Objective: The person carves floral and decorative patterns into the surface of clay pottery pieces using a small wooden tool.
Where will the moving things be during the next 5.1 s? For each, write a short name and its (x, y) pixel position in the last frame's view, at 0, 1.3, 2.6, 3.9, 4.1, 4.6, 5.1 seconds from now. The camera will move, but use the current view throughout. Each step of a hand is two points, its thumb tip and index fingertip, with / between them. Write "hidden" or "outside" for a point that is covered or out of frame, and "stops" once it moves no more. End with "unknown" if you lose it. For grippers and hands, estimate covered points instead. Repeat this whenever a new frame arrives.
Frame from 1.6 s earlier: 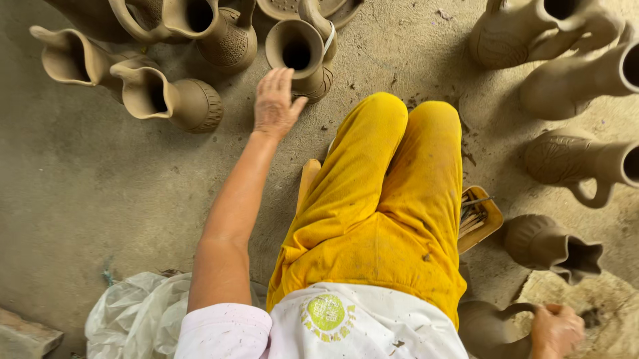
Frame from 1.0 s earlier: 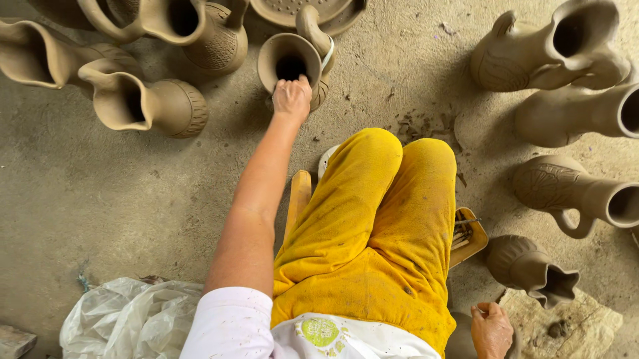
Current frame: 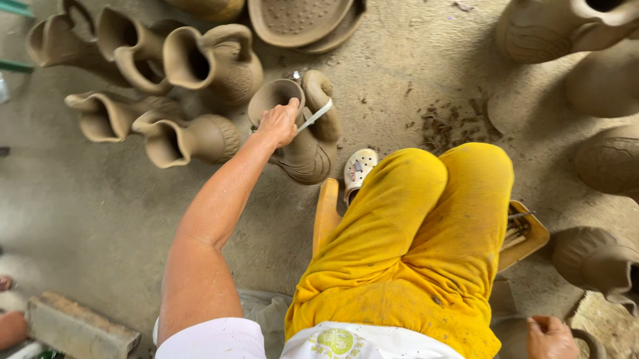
swan-shaped clay vase tied with a strip: (300, 135) (372, 284) (390, 266) outside (367, 354) (360, 344) (382, 293)
thin wooden carving tool: hidden (502, 286) (480, 214) outside outside outside outside
left hand: (290, 124)/(292, 110) (313, 317)/(302, 269) (339, 256)/(336, 218) (403, 343)/(404, 340) outside/(429, 351) outside (372, 241)/(344, 216)
right hand: (529, 309)/(535, 312) (456, 257)/(439, 239) (448, 216)/(467, 208) (469, 345)/(479, 352) outside outside (482, 306)/(488, 273)

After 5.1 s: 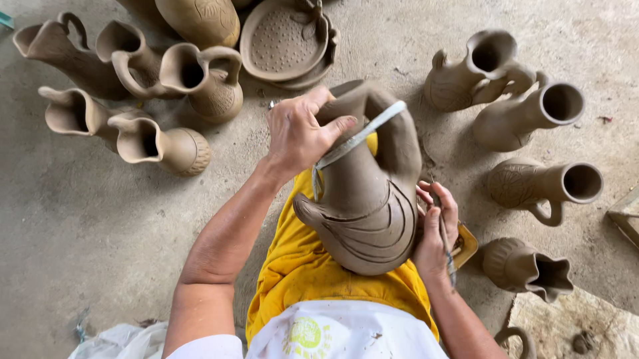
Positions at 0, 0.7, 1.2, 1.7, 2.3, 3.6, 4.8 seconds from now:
swan-shaped clay vase tied with a strip: (361, 189) (378, 192) (372, 191) (374, 188) (373, 187) (378, 182) (376, 182)
thin wooden carving tool: (444, 239) (443, 287) (430, 288) (422, 286) (422, 285) (437, 292) (450, 291)
left hand: (358, 122)/(337, 108) (384, 151)/(367, 143) (387, 147)/(369, 140) (388, 146)/(370, 139) (387, 144)/(369, 137) (384, 137)/(367, 125) (375, 128)/(357, 118)
right hand: (436, 205)/(437, 186) (406, 252)/(410, 251) (395, 240)/(399, 241) (393, 240)/(397, 243) (395, 242)/(398, 247) (401, 246)/(408, 250) (407, 252)/(414, 254)

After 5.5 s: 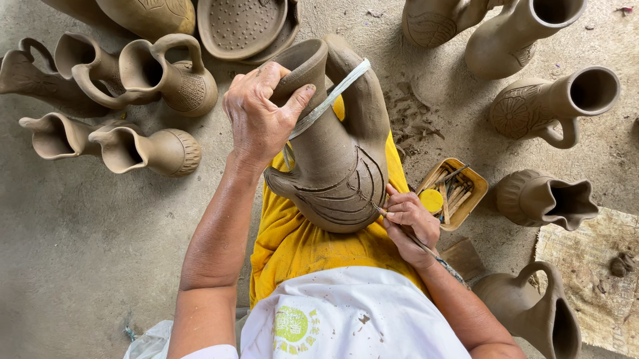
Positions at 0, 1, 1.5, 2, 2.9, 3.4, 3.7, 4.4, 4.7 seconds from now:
thin wooden carving tool: (421, 244) (466, 180) (474, 204) (435, 213) (398, 238) (388, 242) (392, 243) (411, 235) (442, 214)
left hand: (314, 90)/(291, 85) (319, 93)/(295, 85) (318, 94)/(293, 87) (320, 98)/(295, 90) stops
right hand: (384, 216)/(392, 216) (444, 201)/(484, 161) (465, 198)/(457, 183) (395, 196)/(396, 190) (364, 197)/(369, 200) (362, 199)/(364, 202) (364, 201)/(368, 206) (374, 205)/(378, 206) (391, 196)/(396, 200)

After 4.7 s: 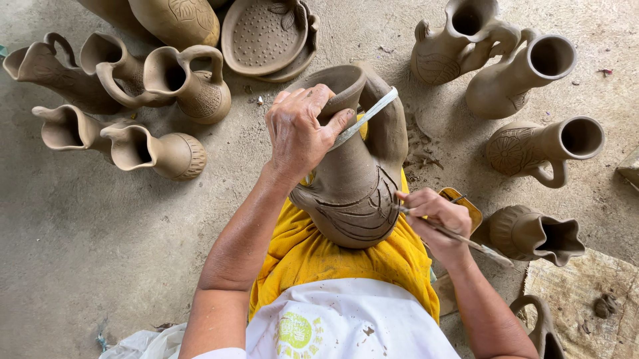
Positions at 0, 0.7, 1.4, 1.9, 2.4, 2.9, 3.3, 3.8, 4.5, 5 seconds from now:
thin wooden carving tool: (452, 234) (421, 255) (415, 256) (431, 252) (433, 255) (425, 255) (434, 246) (424, 259) (417, 227) (436, 202)
left hand: (353, 114)/(332, 106) (347, 104)/(326, 94) (348, 103)/(326, 94) (349, 104)/(328, 93) (343, 95)/(322, 83) stops
right hand: (404, 213)/(409, 218) (388, 217)/(397, 222) (386, 220)/(396, 225) (395, 221)/(405, 227) (400, 224)/(409, 229) (392, 222)/(402, 226) (400, 224)/(409, 225) (401, 216)/(398, 193) (400, 182)/(396, 168) (422, 177)/(410, 171)

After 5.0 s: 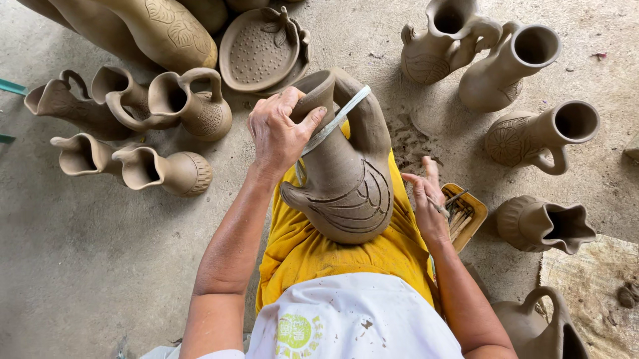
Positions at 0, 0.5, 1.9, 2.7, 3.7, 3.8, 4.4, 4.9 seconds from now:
swan-shaped clay vase tied with a strip: (338, 167) (337, 174) (326, 185) (340, 192) (389, 188) (380, 201) (345, 197) (333, 196)
thin wooden carving tool: (434, 204) (417, 219) (434, 203) (483, 185) (537, 198) (535, 217) (464, 256) (471, 252)
left hand: (324, 111)/(304, 103) (309, 137)/(292, 134) (283, 164)/(264, 147) (277, 204)/(268, 188) (263, 217)/(326, 162) (248, 188)/(318, 160) (267, 161)/(281, 153) (288, 158)/(289, 160)
right hand: (418, 181)/(406, 177) (399, 201)/(393, 190) (407, 192)/(392, 186) (448, 169)/(427, 166) (507, 183)/(478, 185) (505, 193)/(476, 194) (438, 222)/(427, 205) (442, 234)/(419, 219)

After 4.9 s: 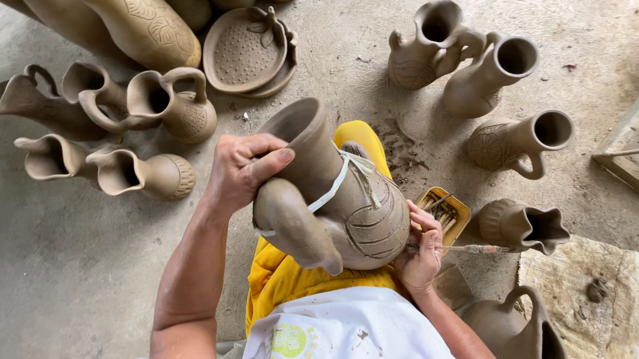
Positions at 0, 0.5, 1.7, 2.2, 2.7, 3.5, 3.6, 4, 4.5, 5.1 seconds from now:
thin wooden carving tool: (464, 248) (438, 233) (468, 253) (496, 205) (490, 207) (421, 259) (422, 264) (450, 247) (424, 259) (425, 259)
left hand: (285, 156)/(285, 158) (304, 169)/(275, 175) (328, 173)/(316, 174) (322, 166)/(303, 175) (326, 161)/(320, 165) (329, 166)/(326, 164) (329, 166)/(324, 167) (325, 165)/(313, 171) (328, 166)/(323, 167) (329, 168)/(330, 159)
right hand: (436, 231)/(413, 217) (460, 243)/(435, 227) (439, 213)/(429, 213) (486, 184)/(454, 186) (489, 188)/(451, 189) (384, 228)/(390, 227) (384, 229)/(389, 227) (407, 225)/(406, 227) (382, 228)/(391, 224) (385, 227)/(390, 227)

